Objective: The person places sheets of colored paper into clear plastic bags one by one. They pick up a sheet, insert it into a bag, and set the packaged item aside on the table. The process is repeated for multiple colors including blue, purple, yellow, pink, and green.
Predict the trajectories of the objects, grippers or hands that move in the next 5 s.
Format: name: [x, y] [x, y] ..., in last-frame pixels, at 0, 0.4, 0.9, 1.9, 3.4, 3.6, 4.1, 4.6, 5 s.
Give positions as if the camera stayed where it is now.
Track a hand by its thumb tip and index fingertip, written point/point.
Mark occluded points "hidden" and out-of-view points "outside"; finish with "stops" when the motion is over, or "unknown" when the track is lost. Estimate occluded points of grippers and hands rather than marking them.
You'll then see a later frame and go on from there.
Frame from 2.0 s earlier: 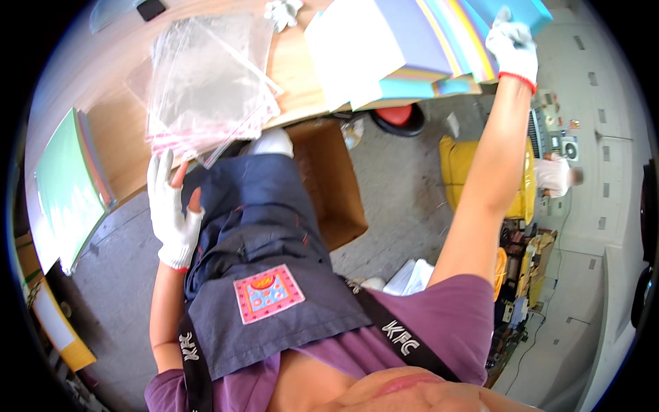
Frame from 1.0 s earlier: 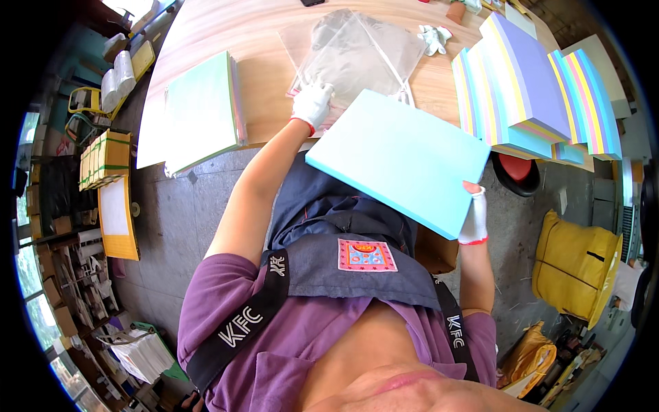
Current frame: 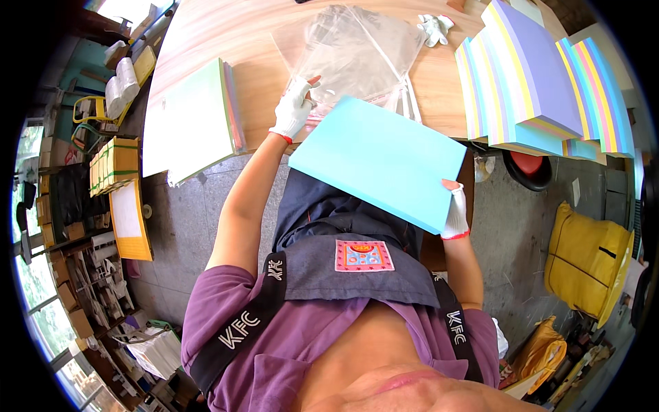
stack of blue paper: [381, 162] [393, 136] [386, 136] [366, 129] [360, 97] [360, 97] [360, 97] [359, 97] [357, 122]
clear plastic bag: [360, 60] [354, 60] [352, 61] [357, 97] [362, 107] [362, 107] [360, 110] [358, 108] [357, 122]
left hand: [307, 101]/[318, 82] [303, 117]/[318, 96] [306, 118]/[314, 93] [366, 180]/[364, 170] [315, 170]/[322, 172] [316, 169]/[321, 175] [315, 152]/[328, 139] [312, 174]/[324, 162] [310, 161]/[315, 169]
right hand: [440, 179]/[427, 172] [441, 164]/[430, 157] [430, 168]/[418, 157] [391, 174]/[389, 162] [327, 172]/[329, 168] [345, 180]/[342, 175] [445, 204]/[450, 191] [404, 162]/[397, 155] [406, 158]/[409, 164]

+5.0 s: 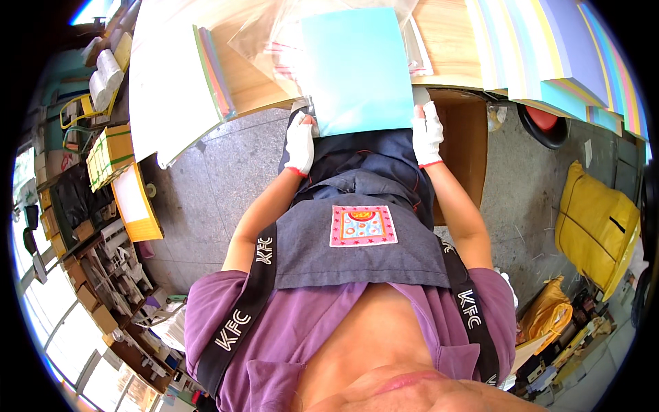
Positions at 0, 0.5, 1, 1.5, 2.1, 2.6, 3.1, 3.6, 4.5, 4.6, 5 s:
stack of blue paper: [357, 70] [352, 68] [163, 97] stops
stack of purple paper: [574, 41] [574, 41] [574, 41] [574, 41] [579, 46] [580, 48] [577, 46] [578, 44] [576, 45] [578, 46] [586, 60]
clear plastic bag: [357, 70] [353, 68] [163, 98] stops
left hand: [307, 117]/[314, 125] [320, 109]/[320, 115] [147, 149]/[160, 146] [160, 147]/[149, 147] [315, 131]/[316, 110] [340, 154]/[348, 135] [333, 155]/[339, 135] [333, 154]/[339, 135] [335, 152]/[341, 133] [337, 154]/[345, 135] [345, 155]/[354, 137]
right hand: [415, 108]/[419, 115] [414, 84]/[417, 85] [220, 91]/[239, 86] [341, 48]/[328, 51] [571, 72]/[583, 66] [574, 72]/[583, 70] [576, 72]/[584, 73] [572, 70]/[585, 63] [574, 81]/[579, 56] [579, 86]/[587, 64] [608, 80]/[594, 74]

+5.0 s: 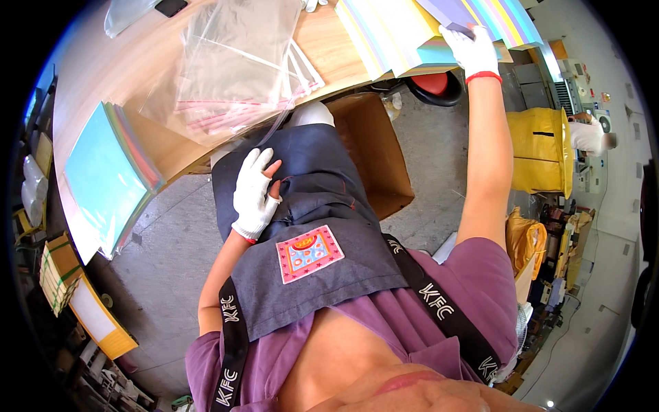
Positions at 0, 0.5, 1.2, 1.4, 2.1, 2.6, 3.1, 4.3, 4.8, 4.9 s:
stack of purple paper: [450, 12] outside [302, 119] [289, 132] [288, 103] [258, 102] [265, 115] [244, 74] [249, 78] [249, 78]
clear plastic bag: [237, 57] [231, 50] [231, 46] [229, 50] [229, 49] [225, 77] [237, 94] [250, 88] stops
left hand: [274, 182]/[277, 162] [234, 112]/[228, 93] [203, 122]/[205, 109] [205, 128]/[207, 112] [217, 123]/[207, 103] [238, 133]/[246, 128] [250, 157]/[258, 151] [239, 165]/[245, 168] [233, 171]/[240, 171] [234, 172]/[240, 173]
right hand: [474, 17]/[461, 20] [470, 9]/[466, 8] [372, 103]/[353, 101] [354, 113]/[335, 111] [341, 117]/[329, 112] [303, 121]/[297, 116] [309, 143]/[307, 137] [264, 114]/[253, 101] [244, 172]/[245, 168] [263, 169]/[261, 163]

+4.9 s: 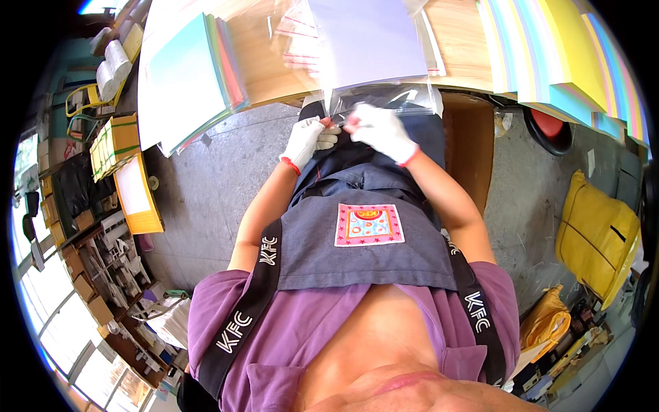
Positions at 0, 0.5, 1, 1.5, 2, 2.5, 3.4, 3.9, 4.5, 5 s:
stack of purple paper: [369, 37] [369, 37] [374, 34] [374, 75] [368, 69] [168, 78] [180, 82] stops
clear plastic bag: [371, 49] [370, 52] [372, 47] [373, 75] [369, 70] [168, 78] [180, 82] stops
left hand: [324, 121]/[329, 124] [319, 110]/[336, 93] [324, 120]/[338, 105] [319, 117]/[325, 124] [332, 104]/[328, 104] [148, 135]/[150, 128] [334, 79]/[327, 52] [337, 86]/[336, 63] stops
right hand: [353, 131]/[353, 125] [464, 161]/[469, 158] [419, 100]/[412, 93] [427, 108]/[427, 116] [424, 92]/[424, 103] [221, 72]/[238, 59] [576, 96]/[578, 100] [570, 80]/[582, 77] [574, 82]/[584, 79] [569, 79]/[585, 78]

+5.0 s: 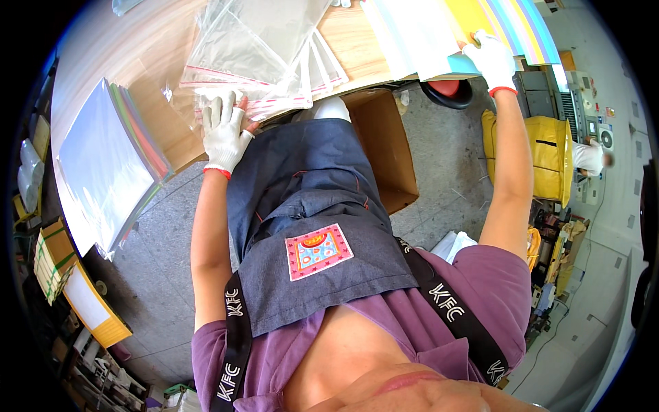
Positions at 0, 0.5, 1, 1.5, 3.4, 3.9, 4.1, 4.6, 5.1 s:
stack of yellow paper: [471, 19] [468, 16] [465, 10] [468, 11] [469, 4] [295, 147] [292, 131] [294, 98] [284, 90]
left hand: [253, 125]/[244, 100] [253, 124]/[245, 100] [256, 124]/[244, 105] [253, 124]/[244, 100] [224, 115]/[223, 98] [208, 116]/[214, 100] [204, 132]/[207, 112] [204, 129]/[200, 127] [209, 118]/[214, 115]
right hand: [461, 43]/[475, 36] [465, 44]/[475, 31] [468, 49]/[464, 32] [481, 51]/[484, 35] [510, 41]/[501, 33] [358, 116]/[337, 111] [350, 112]/[331, 105] [355, 90]/[339, 84] [345, 95]/[329, 90]

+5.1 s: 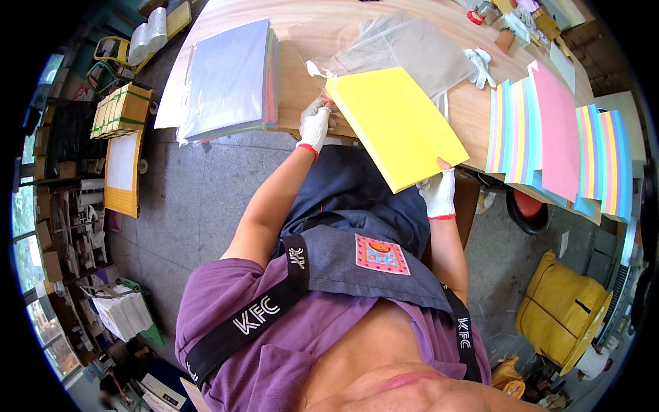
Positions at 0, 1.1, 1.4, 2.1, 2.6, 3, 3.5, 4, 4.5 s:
stack of yellow paper: [396, 126] [400, 135] [404, 118] [403, 99] [403, 108] [403, 108] [404, 102] [399, 126] [392, 123]
clear plastic bag: [391, 67] [398, 106] [402, 113] [397, 111] [400, 115] [393, 118] [393, 111] [391, 125] [387, 123]
left hand: [328, 110]/[333, 110] [373, 172]/[377, 167] [374, 178]/[380, 174] [343, 163]/[347, 164] [339, 160]/[343, 162] [338, 161]/[337, 157] [349, 160]/[369, 157] [336, 159]/[339, 163] [335, 141]/[341, 140]
right hand: [439, 159]/[430, 148] [412, 181]/[410, 171] [410, 165]/[409, 160] [397, 144]/[394, 122] [348, 165]/[351, 164] [488, 234]/[482, 235] [430, 163]/[427, 147] [420, 182]/[424, 184] [428, 161]/[420, 166]

